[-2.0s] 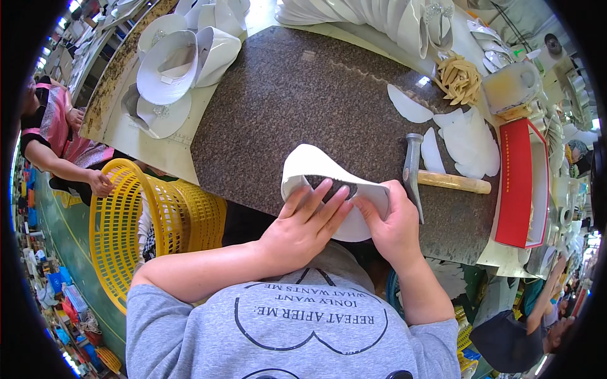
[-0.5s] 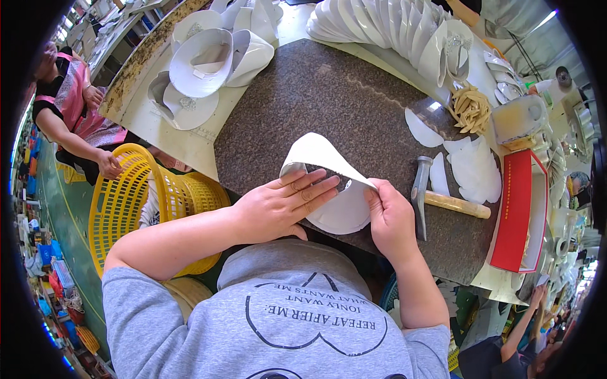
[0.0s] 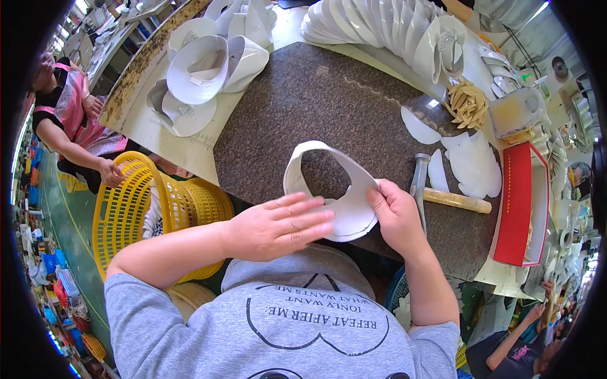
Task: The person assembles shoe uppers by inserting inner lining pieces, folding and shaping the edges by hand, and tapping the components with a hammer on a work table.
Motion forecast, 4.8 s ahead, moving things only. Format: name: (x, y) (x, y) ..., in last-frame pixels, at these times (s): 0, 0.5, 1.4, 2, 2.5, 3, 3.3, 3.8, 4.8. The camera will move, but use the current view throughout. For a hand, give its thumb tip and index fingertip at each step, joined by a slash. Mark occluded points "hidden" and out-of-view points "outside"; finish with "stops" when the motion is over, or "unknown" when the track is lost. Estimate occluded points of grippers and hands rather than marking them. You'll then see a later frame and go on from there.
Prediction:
white shoe upper with glitter bow: (334, 189) (322, 139) (283, 146) (317, 127) (314, 167) (315, 169) (302, 180) (319, 174) (305, 172)
wooden-handled hammer: (439, 196) (437, 198) (321, 185) (389, 164) (370, 190) (365, 193) (398, 202) (379, 150) (424, 217)
left hand: (300, 244)/(328, 228) (314, 110)/(306, 117) (250, 150)/(255, 147) (312, 146)/(303, 135) (292, 209)/(287, 201) (295, 212)/(286, 197) (280, 194)/(276, 156) (304, 158)/(303, 151) (261, 159)/(269, 150)
right hand: (369, 190)/(363, 188) (439, 210)/(438, 189) (326, 207)/(325, 188) (383, 179)/(384, 166) (367, 205)/(366, 191) (356, 212)/(358, 198) (393, 224)/(390, 210) (375, 173)/(376, 161) (346, 228)/(356, 190)

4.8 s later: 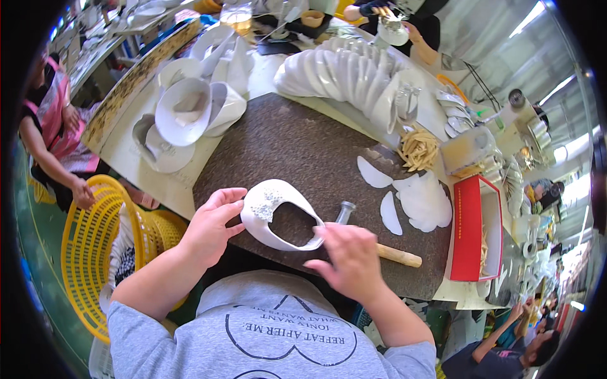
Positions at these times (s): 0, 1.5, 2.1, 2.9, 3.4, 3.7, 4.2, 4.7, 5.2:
white shoe upper with glitter bow: (280, 214) (408, 93) stops
wooden-handled hammer: (381, 249) (360, 246) (382, 251) (378, 227) stops
white shoe upper with glitter bow: (184, 111) (184, 111) (187, 75) (280, 184) (232, 140) (259, 147) (255, 161) (269, 186) (271, 188)
white half-moon lining piece: (390, 213) (390, 213) (390, 213) (390, 213) (390, 213) (383, 210) (374, 211) (316, 218) (276, 213)
left hand: (240, 201)/(246, 192) (335, 154)/(345, 107) (170, 91)/(179, 78) (248, 167)/(281, 157) (258, 176)/(240, 140) (286, 177)/(269, 146) (250, 216)/(251, 186) (253, 243)/(265, 224) (258, 217)/(256, 199)
right hand: (314, 261)/(322, 229) (381, 154)/(401, 125) (328, 248)/(326, 222) (277, 206)/(276, 194) (382, 226)/(390, 213) (386, 231)/(400, 212) (382, 225)/(381, 222) (332, 227)/(333, 214) (291, 211)/(290, 204)

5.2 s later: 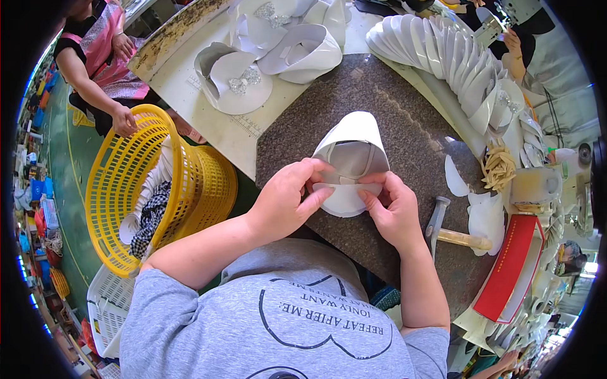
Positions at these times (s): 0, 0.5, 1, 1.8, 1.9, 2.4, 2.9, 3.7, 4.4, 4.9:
white shoe upper with glitter bow: (350, 163) (353, 163) (352, 161) (349, 159) (348, 159) (373, 176) (335, 192) (409, 167) (394, 138) (455, 170)
small tan strip: hidden hidden hidden hidden hidden hidden hidden hidden (488, 182) (472, 184)
left hand: (326, 191)/(329, 170) (325, 188)/(324, 173) (318, 193)/(317, 166) (351, 242)/(356, 205) (354, 236)/(366, 202) (329, 163)/(346, 143) (304, 176)/(305, 171) (345, 212)/(367, 193) (347, 194)/(362, 182) (440, 208)/(444, 183)
right hand: (362, 193)/(363, 185) (360, 194)/(363, 185) (359, 196)/(363, 188) (400, 181)/(403, 171) (395, 176)/(399, 165) (359, 196)/(352, 192) (367, 211)/(364, 194) (407, 201)/(407, 194) (504, 170)/(501, 170) (470, 198)/(466, 187)

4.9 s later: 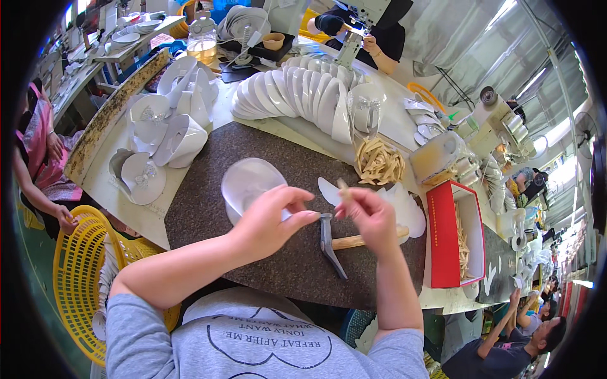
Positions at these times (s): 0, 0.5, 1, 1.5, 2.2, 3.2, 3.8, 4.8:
white shoe upper with glitter bow: (253, 187) (253, 187) (248, 227) (246, 221) (252, 223) (262, 228) (273, 225) (253, 234)
small tan strip: (344, 190) (319, 223) (254, 255) hidden hidden hidden hidden hidden
left hand: (313, 223)/(310, 202) (274, 240)/(273, 227) (248, 277)/(255, 261) (255, 288)/(254, 267) (263, 287)/(261, 266) (268, 279)/(271, 262) (265, 280)/(267, 263) (249, 289)/(251, 272)
right hand: (346, 203)/(341, 195) (317, 235)/(305, 235) (264, 253)/(263, 246) (265, 244)/(268, 243) (277, 252)/(271, 240) (289, 271)/(277, 253) (286, 253)/(286, 238) (268, 264)/(266, 251)

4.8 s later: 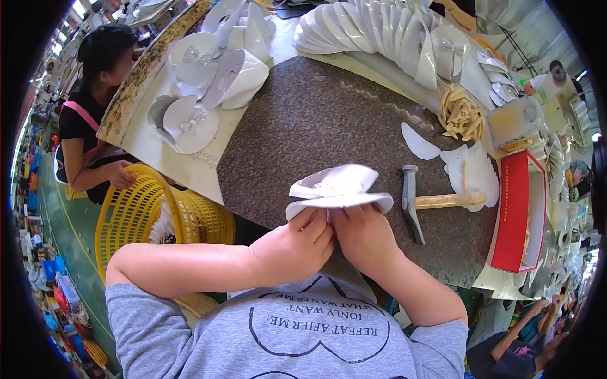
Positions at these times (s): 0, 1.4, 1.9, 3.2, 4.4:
white shoe upper with glitter bow: (338, 189) (324, 194) (347, 156) (368, 163) (354, 178)
left hand: (313, 250)/(318, 231) (308, 253)/(312, 234) (302, 233)/(311, 221) (347, 193)/(342, 174) (313, 211)/(322, 203)
right hand: (338, 222)/(337, 205) (330, 221)/(324, 204) (338, 212)/(329, 195) (369, 190)/(373, 166) (342, 211)/(347, 173)

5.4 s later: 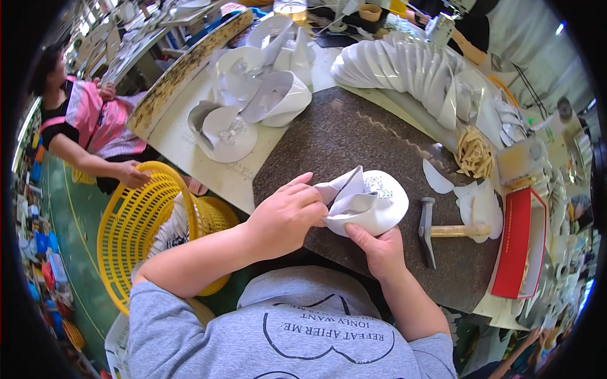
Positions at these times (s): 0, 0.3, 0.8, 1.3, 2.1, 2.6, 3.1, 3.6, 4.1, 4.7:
white shoe upper with glitter bow: (363, 202) (366, 203) (363, 196) (362, 180) (356, 181) (361, 183) (370, 188) (364, 188) (362, 180) (317, 184)
left hand: (316, 229)/(323, 219) (335, 230)/(339, 215) (333, 226)/(330, 217) (345, 220)/(341, 210) (344, 186)/(349, 188) (361, 179)/(349, 185) (366, 186)/(360, 187) (369, 186)/(370, 183) (384, 207)/(386, 188) (328, 217)/(331, 211)
right hand: (348, 231)/(350, 209) (346, 231)/(349, 211) (357, 217)/(358, 204) (359, 204)/(370, 183) (361, 215)/(370, 193) (358, 214)/(361, 190) (367, 218)/(363, 197) (375, 210)/(366, 190) (396, 199)/(381, 180) (383, 221)/(382, 202)

